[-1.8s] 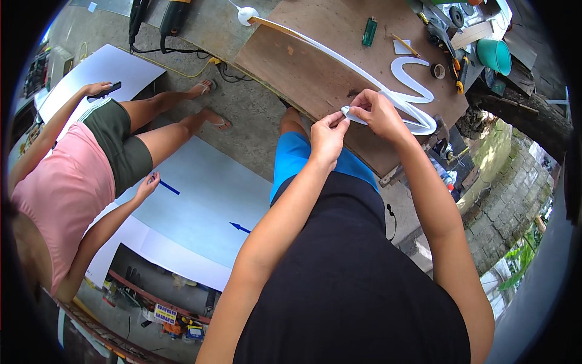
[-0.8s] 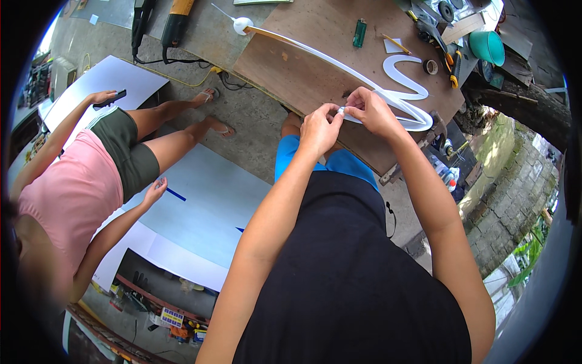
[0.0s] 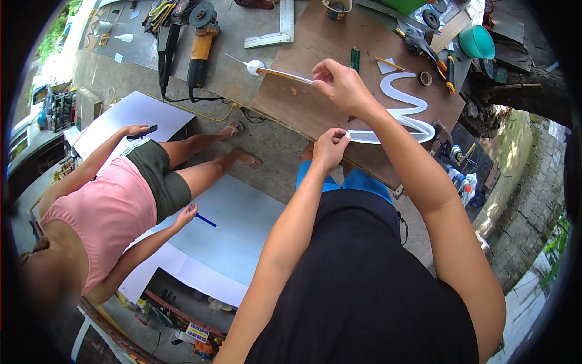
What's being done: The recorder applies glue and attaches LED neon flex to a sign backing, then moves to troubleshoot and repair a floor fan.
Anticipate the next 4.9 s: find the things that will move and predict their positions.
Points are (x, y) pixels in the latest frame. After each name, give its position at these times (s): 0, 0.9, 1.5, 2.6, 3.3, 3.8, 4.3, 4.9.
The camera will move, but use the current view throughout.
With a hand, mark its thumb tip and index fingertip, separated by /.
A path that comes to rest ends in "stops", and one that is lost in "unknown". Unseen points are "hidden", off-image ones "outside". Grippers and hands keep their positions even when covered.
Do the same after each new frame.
white glue bottle with thin nozzle: (255, 67) (246, 71) (376, 89) (347, 68) (327, 63) (336, 71) stops
white curved sign letter with edge strip: (403, 115) (399, 114) (416, 127) (405, 112) (407, 110) (408, 112) (395, 117) (397, 116)
left hand: (348, 138)/(345, 136) (348, 137)/(344, 135) (346, 137)/(344, 133) (347, 137)/(344, 134) (348, 137)/(344, 133) (348, 137)/(345, 133) (347, 136)/(344, 134) (334, 124)/(330, 124)
right hand: (317, 82)/(318, 73) (254, 73)/(244, 68) (374, 97)/(370, 77) (345, 77)/(344, 58) (327, 71)/(324, 58) (338, 80)/(336, 65) (389, 78)/(392, 60) (458, 74)/(463, 69)

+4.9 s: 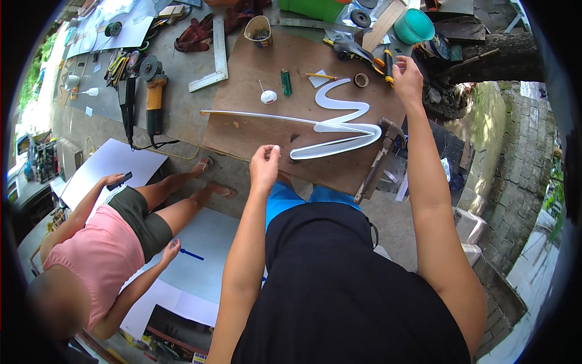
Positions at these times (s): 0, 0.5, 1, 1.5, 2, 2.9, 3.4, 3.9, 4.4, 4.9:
white glue bottle with thin nozzle: (268, 96) (268, 96) (259, 91) (265, 172) (268, 194) (268, 195) (261, 188) (247, 196) (264, 186) (348, 182)
yellow and black utility knife: (388, 65) (388, 63) (395, 63) (296, 177) (302, 175) (303, 177) (377, 121) (398, 65) (389, 66) (389, 66)
left hand: (278, 147)/(276, 147) (263, 78)/(268, 72) (260, 81)/(266, 87) (258, 164)/(261, 167) (278, 167)/(279, 169) (278, 166)/(278, 170) (279, 159)/(271, 159) (258, 163)/(256, 166) (246, 165)/(251, 162) (329, 173)/(332, 157)
right hand: (395, 66)/(399, 59) (383, 67)/(394, 64) (389, 74)/(394, 67) (300, 184)/(297, 172) (308, 183)/(305, 171) (308, 185)/(307, 173) (372, 129)/(380, 116) (395, 73)/(406, 67) (394, 85)/(396, 75) (333, 188)/(331, 174)

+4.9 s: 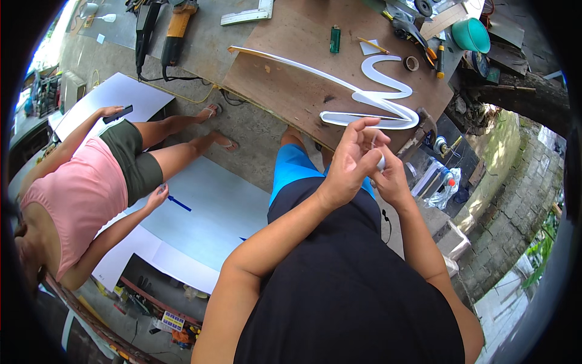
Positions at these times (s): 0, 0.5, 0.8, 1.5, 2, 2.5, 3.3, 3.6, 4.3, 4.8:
white glue bottle with thin nozzle: (380, 161) (360, 124) (356, 124) (357, 124) (378, 130) (393, 138) (389, 127) (392, 138) (375, 129) (366, 127)
left hand: (374, 145)/(380, 129) (325, 122)/(316, 118) (325, 121)/(318, 117) (325, 121)/(320, 117) (322, 120)/(319, 115) (320, 120)/(318, 115) (318, 118)/(313, 114) stops
right hand: (363, 163)/(365, 148) (351, 127)/(349, 116) (347, 129)/(345, 116) (348, 128)/(346, 118) (370, 137)/(370, 117) (393, 147)/(393, 131) (390, 140)/(385, 121) (391, 149)/(387, 130) (378, 138)/(380, 124) (372, 134)/(372, 124)

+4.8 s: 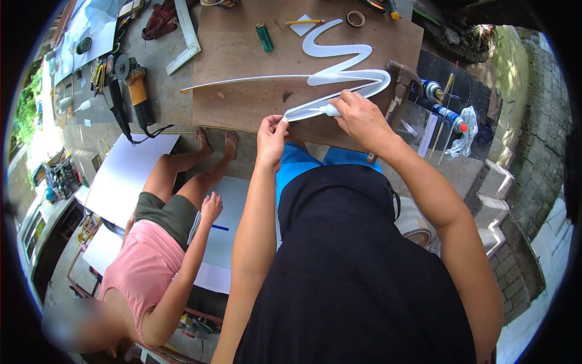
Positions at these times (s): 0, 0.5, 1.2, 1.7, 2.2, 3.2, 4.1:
white glue bottle with thin nozzle: (332, 110) (330, 111) (331, 110) (328, 109) (337, 106) (398, 36) (396, 37)
right hand: (341, 115)/(337, 105) (341, 114)/(337, 106) (342, 112)/(338, 107) (341, 112)/(337, 105) (347, 109)/(341, 99) (394, 41)/(405, 29) (294, 112)/(303, 97)

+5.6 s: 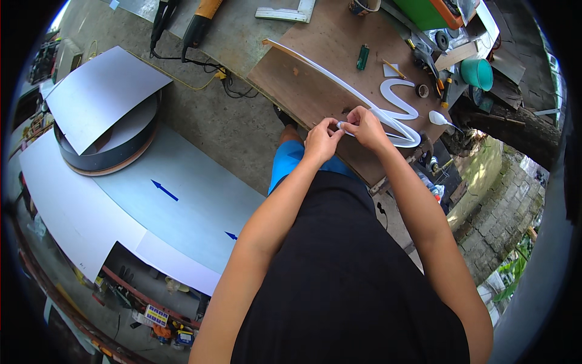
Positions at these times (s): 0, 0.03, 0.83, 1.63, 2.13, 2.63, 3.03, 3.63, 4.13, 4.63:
right hand: (342, 126)/(353, 121) (342, 126)/(353, 121) (340, 126)/(350, 117) (339, 125)/(349, 116) (358, 132)/(367, 121) (347, 135)/(357, 120) (348, 135)/(356, 122) (352, 122)/(349, 121) stops

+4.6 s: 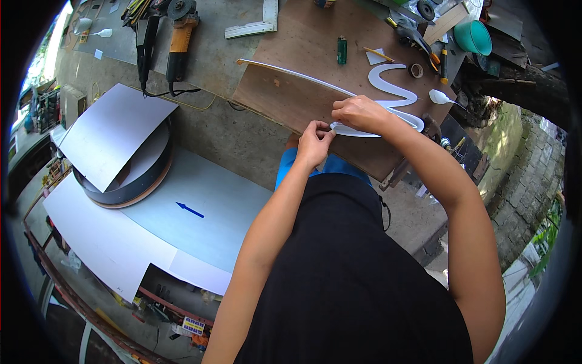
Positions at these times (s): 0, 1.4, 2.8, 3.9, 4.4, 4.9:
right hand: (341, 120)/(345, 118) (341, 119)/(343, 117) (319, 58)/(327, 55) (349, 146)/(353, 130) (349, 142)/(352, 130) (344, 143)/(346, 130)

